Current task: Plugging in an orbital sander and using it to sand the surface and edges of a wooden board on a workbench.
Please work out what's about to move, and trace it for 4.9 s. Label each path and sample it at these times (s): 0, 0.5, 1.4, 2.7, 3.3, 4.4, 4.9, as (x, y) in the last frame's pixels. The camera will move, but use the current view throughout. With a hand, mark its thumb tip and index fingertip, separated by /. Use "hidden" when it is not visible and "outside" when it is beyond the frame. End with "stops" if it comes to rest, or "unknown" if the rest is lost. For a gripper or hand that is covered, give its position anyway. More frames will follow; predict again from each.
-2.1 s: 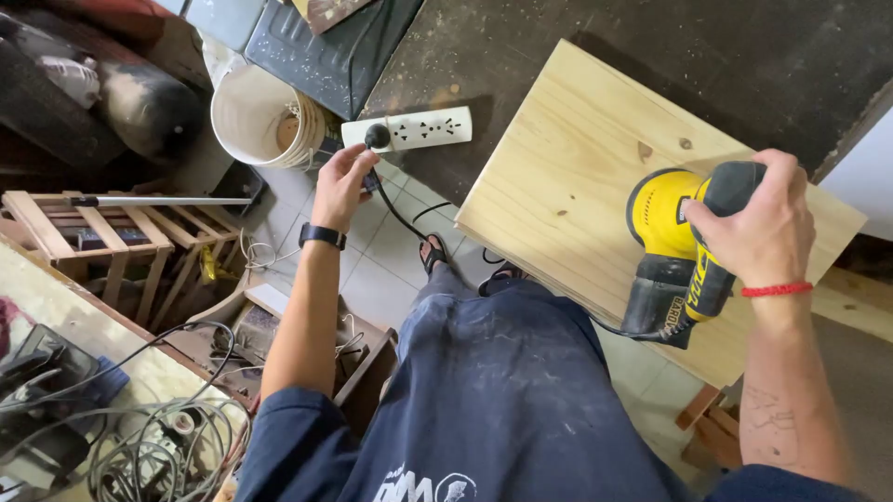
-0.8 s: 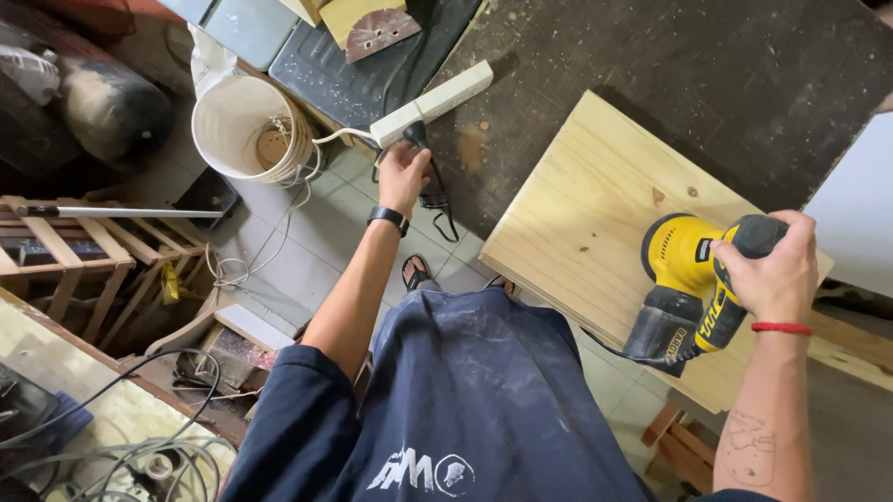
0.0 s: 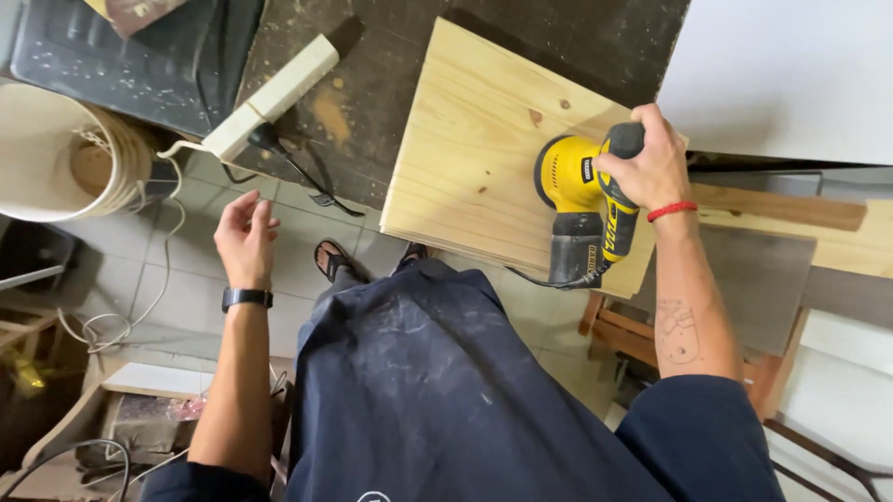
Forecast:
yellow and black orbital sander: (586, 195) (604, 220) (609, 268) (675, 280) (667, 294) (697, 266) (705, 262)
left hand: (264, 203)/(255, 194) (298, 240)/(294, 230) (574, 329)/(582, 320) (832, 355)/(808, 340) (758, 293)/(732, 270) (727, 249)/(717, 234) (739, 234)/(728, 233)
right hand: (602, 161)/(630, 124) (618, 186)/(656, 154) (616, 296)/(615, 299) (725, 296)/(708, 291) (664, 286)/(654, 295) (671, 310)/(662, 317) (686, 304)/(657, 296)

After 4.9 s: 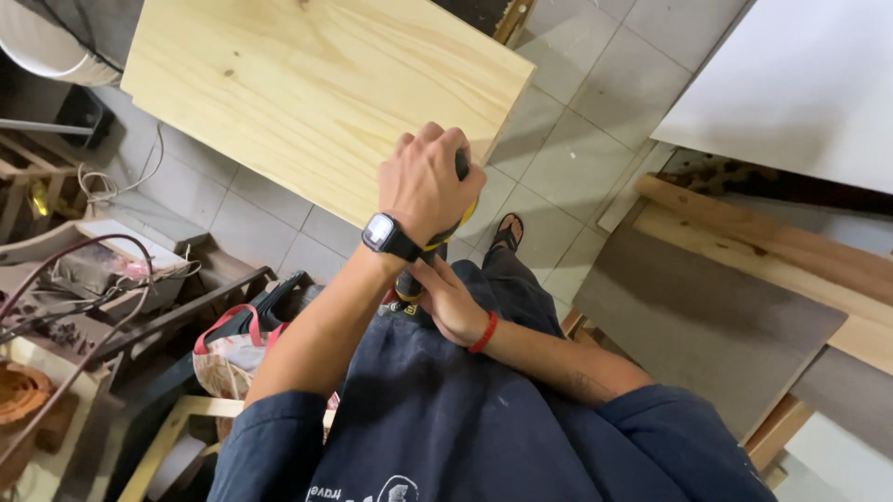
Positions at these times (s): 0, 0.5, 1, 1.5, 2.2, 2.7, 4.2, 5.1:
yellow and black orbital sander: (440, 209) (372, 160) (390, 142) (455, 155) (395, 110) (413, 91) (451, 71) (433, 105)
left hand: (471, 174)/(458, 169) (381, 90)/(370, 102) (409, 74)/(397, 79) (491, 99)/(477, 99) (420, 34)/(407, 37) (438, 13)/(427, 16) outside (463, 22)/(451, 30)
right hand: (412, 260)/(393, 243) (341, 201)/(331, 226) (356, 174)/(347, 190) (417, 182)/(398, 199) (356, 131)/(346, 149) (376, 105)/(362, 126) (421, 73)/(398, 94) (408, 117)/(388, 139)

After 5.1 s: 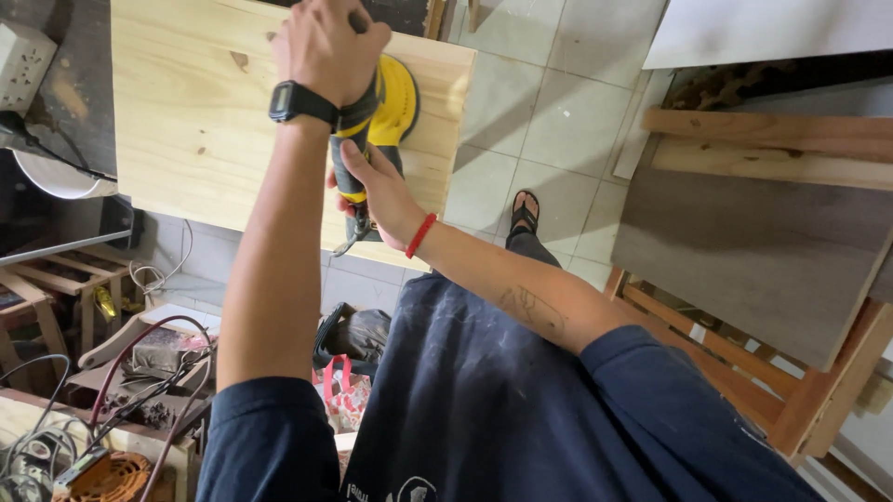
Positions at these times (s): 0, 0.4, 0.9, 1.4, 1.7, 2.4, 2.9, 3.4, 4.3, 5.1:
yellow and black orbital sander: (371, 119) (409, 144) (356, 164) (263, 184) (287, 191) (382, 205) (346, 221) (252, 231) (340, 260) (254, 273)
left hand: (375, 29)/(368, 41) (431, 67)/(416, 73) (369, 91)/(355, 101) (240, 110)/(239, 119) (270, 115)/(264, 129) (396, 148)/(387, 154) (349, 167)/(342, 179) (228, 169)/(229, 182) (365, 201)/(354, 196) (238, 322)/(215, 263)
right hand: (345, 140)/(338, 165) (377, 170)/(375, 196) (330, 198)/(328, 217) (237, 217)/(249, 234) (263, 227)/(269, 243) (353, 245)/(342, 232) (322, 271)/(326, 268) (235, 273)/(245, 289) (373, 299)/(373, 266) (290, 295)/(284, 272)

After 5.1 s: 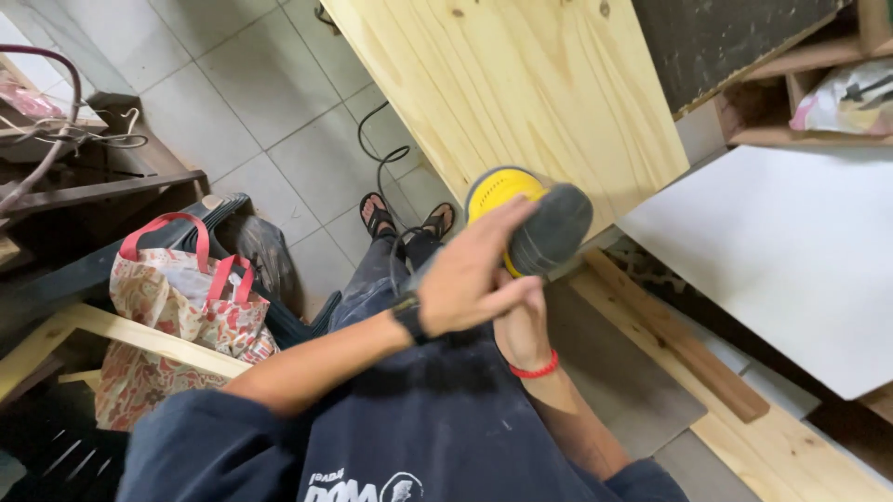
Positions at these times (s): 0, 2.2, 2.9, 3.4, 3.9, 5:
yellow and black orbital sander: (523, 226) (502, 108) (480, 74) (457, 40) (486, 34) outside
right hand: (497, 255)/(496, 227) (512, 156)/(549, 61) (499, 119)/(519, 1) (483, 86)/outside (513, 70)/outside outside

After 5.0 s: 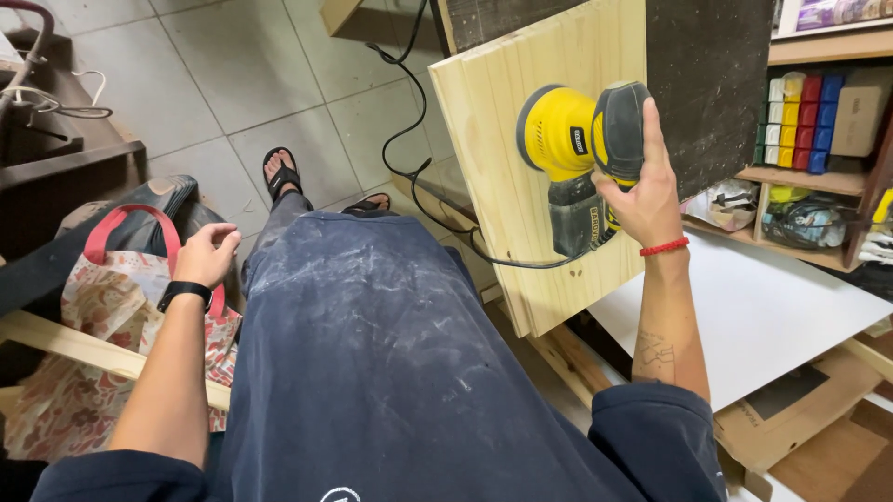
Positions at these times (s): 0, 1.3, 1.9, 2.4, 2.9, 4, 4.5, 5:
yellow and black orbital sander: (580, 151) (565, 120) (533, 110) (507, 74) (575, 70) (597, 85) (563, 121) (544, 160)
left hand: (238, 234)/(234, 228) (237, 229)/(237, 227) (233, 226)/(234, 224) (225, 223)/(227, 220) (229, 232)/(231, 229) (237, 225)/(240, 226) (236, 211)/(235, 211) (240, 189)/(239, 189)
right hand: (596, 172)/(648, 98) (585, 141)/(638, 61) (549, 127)/(599, 44) (527, 90)/(574, 2) (597, 84)/outside (613, 99)/(681, 24) (572, 139)/(633, 77) (552, 187)/(607, 128)

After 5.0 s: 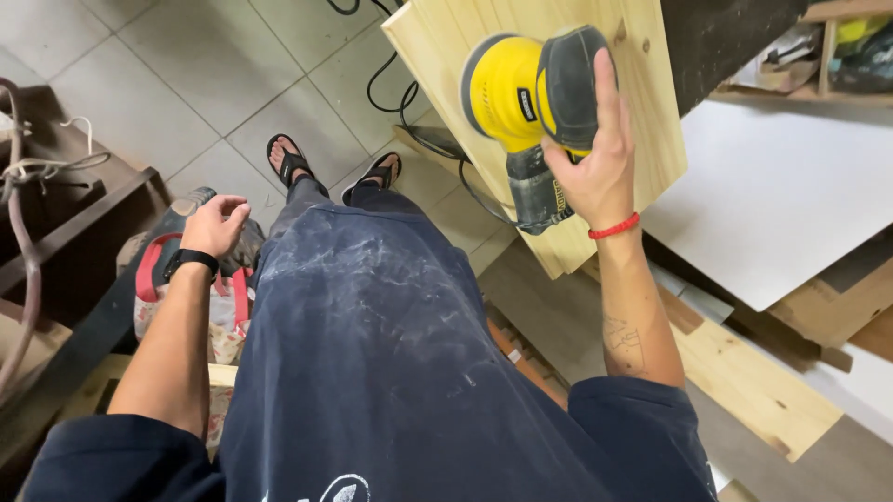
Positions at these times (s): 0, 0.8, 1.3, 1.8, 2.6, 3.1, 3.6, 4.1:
yellow and black orbital sander: (536, 112) (598, 192) (649, 233) (682, 209) (664, 75) (640, 12) outside outside
light pine board: (537, 98) (537, 98) (537, 98) (537, 98) (537, 98) (556, 73) (553, 77) (548, 84)
left hand: (245, 207)/(245, 205) (390, 177)/(395, 160) (569, 189)/(598, 155) (575, 106)/(588, 45) (477, 64)/outside (506, 91)/(509, 83) (477, 85)/(499, 92) (469, 102)/(500, 83)
right hand: (553, 137)/(601, 59) (600, 225)/(659, 167) (647, 257)/(710, 220) (673, 226)/(740, 199) (652, 91)/(740, 44) (623, 31)/outside outside outside

